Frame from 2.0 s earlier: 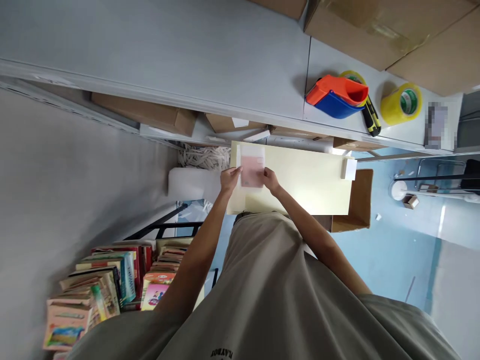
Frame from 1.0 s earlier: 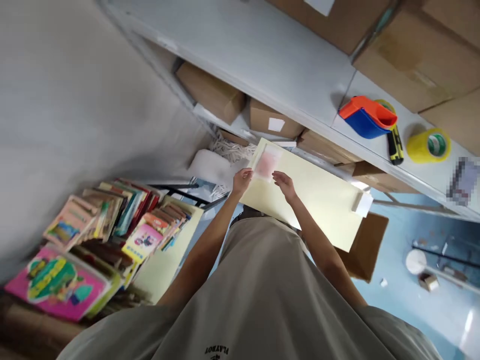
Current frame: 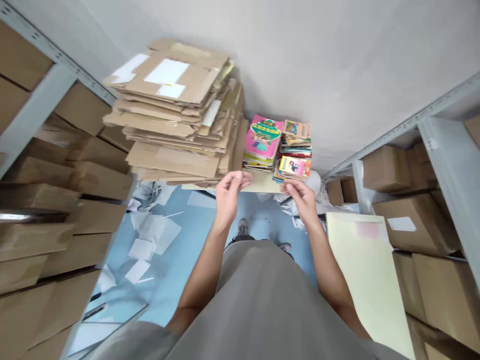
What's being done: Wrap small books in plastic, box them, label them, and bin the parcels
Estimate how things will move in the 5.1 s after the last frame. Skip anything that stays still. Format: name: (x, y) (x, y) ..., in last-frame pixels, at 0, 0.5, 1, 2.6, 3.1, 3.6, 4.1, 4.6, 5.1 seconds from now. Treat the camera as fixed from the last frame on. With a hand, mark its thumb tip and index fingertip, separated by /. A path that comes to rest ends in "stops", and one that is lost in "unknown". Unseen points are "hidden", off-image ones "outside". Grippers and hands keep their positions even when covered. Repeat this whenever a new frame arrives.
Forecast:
small cardboard box with white label: (171, 74) (171, 74) (170, 71) (391, 286) (386, 293) (399, 306) (399, 302) (422, 316) (412, 307)
left hand: (241, 171)/(245, 176) (139, 112)/(149, 101) (162, 106)/(164, 97) (371, 249)/(373, 245) (374, 261)/(371, 260) (395, 274)/(384, 270) (389, 278)/(377, 266) (393, 293)/(403, 275) (396, 283)/(388, 277)
right hand: (287, 185)/(283, 183) (183, 105)/(191, 87) (201, 109)/(197, 103) (397, 320)/(392, 321) unknown

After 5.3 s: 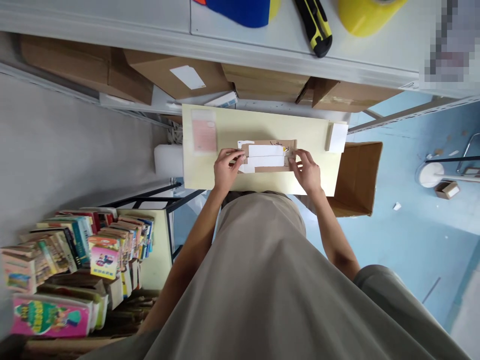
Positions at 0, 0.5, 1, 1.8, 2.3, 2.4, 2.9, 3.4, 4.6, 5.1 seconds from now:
small cardboard box with white label: (266, 156) (266, 152) (264, 158) (261, 167) stops
orange and blue tape dispenser: (237, 11) (237, 11) (237, 11) outside (240, 78) (253, 127) (263, 162) (255, 186) (260, 137) (234, 124)
left hand: (245, 155)/(244, 153) (243, 150)/(243, 150) (240, 149)/(241, 150) (264, 25)/(272, 60) (233, 148)/(232, 141) (242, 164)/(238, 157) (250, 183)/(251, 177) (252, 197)/(245, 171) (225, 140)/(226, 148) (239, 142)/(243, 149)
right hand: (291, 158)/(290, 154) (288, 148)/(291, 152) (289, 153)/(290, 152) (239, 0)/outside (243, 108)/(251, 97) (251, 147)/(255, 135) (255, 177)/(258, 170) (258, 203)/(270, 189) (254, 146)/(289, 145) (229, 132)/(260, 130)

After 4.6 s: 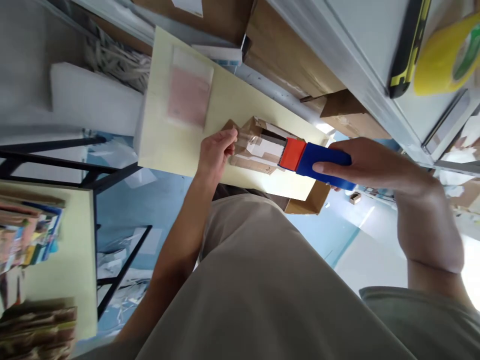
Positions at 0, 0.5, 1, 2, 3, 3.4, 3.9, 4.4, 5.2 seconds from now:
small cardboard box with white label: (259, 146) (259, 146) (261, 148) (256, 146) (270, 156) (274, 157) (273, 156) (276, 157) (315, 187)
orange and blue tape dispenser: (315, 162) (289, 137) (273, 146) (270, 156) (326, 175) (345, 181) (303, 168) (300, 170) (408, 40)
left hand: (236, 129)/(233, 138) (243, 131)/(241, 139) (250, 141)/(249, 142) (267, 157)/(265, 134) (260, 160)/(263, 145) (259, 159)/(258, 145) (255, 158)/(253, 141) (256, 156)/(255, 141) (404, 136)/(460, 96)
right hand: (308, 172)/(330, 174) (270, 136)/(305, 147) (256, 148)/(289, 160) (247, 162)/(278, 164) (311, 179)/(335, 191) (337, 181)/(351, 192) (303, 172)/(308, 169) (301, 174)/(303, 177) (408, 107)/(402, 80)

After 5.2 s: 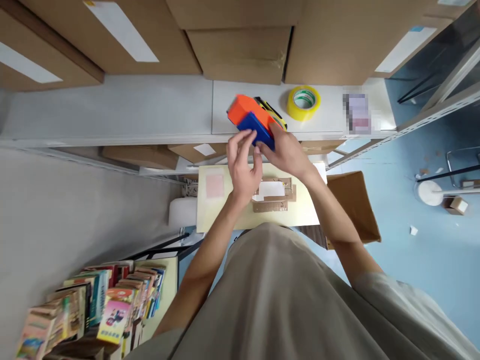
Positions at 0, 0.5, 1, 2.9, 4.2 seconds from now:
small cardboard box with white label: (273, 193) (273, 193) (273, 190) (265, 191) (261, 195)
orange and blue tape dispenser: (253, 122) (234, 116) stops
left hand: (256, 152)/(257, 132) (249, 172)/(245, 160) (262, 189)/(257, 191) (242, 197)/(235, 193) (251, 210)/(257, 206)
right hand: (255, 142)/(258, 132) (248, 128)/(244, 112) (281, 189)/(288, 186) (291, 192)/(293, 190) (279, 182)/(278, 185)

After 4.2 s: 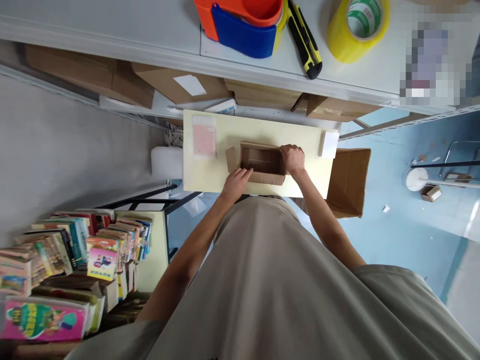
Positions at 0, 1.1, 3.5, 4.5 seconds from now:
pink book in plastic sleeve: (204, 138) (195, 128) (266, 161) (266, 161)
left hand: (246, 177)/(253, 173) (198, 142)/(200, 140) (234, 164)/(226, 159) (254, 166)/(244, 139)
right hand: (283, 149)/(280, 152) (273, 174)/(268, 170) (289, 171)/(293, 171) unknown

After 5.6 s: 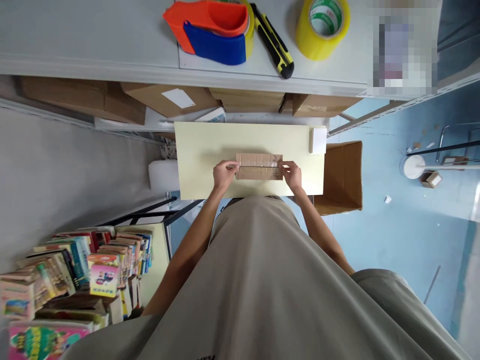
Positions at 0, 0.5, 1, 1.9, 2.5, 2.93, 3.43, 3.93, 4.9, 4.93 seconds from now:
orange and blue tape dispenser: (210, 31) (211, 29) (214, 49) (248, 177) (247, 184) (248, 172) (247, 165) (248, 163) (266, 163) (269, 163)
left hand: (237, 166)/(239, 165) (206, 79)/(212, 74) (210, 128)/(212, 124) (221, 164)/(231, 164) (233, 171)/(236, 176) (226, 159)/(229, 167) (236, 158)/(237, 165) (244, 163)/(244, 161) (252, 172)/(252, 162) (252, 172)/(252, 162)
right hand: (281, 166)/(277, 165) (227, 58)/(229, 32) (217, 91)/(233, 70) (241, 193)/(253, 183) (238, 191)/(259, 191) (238, 180)/(264, 179) (235, 172)/(253, 167) (234, 170)/(250, 158) (251, 172)/(273, 164) (254, 171)/(277, 164)

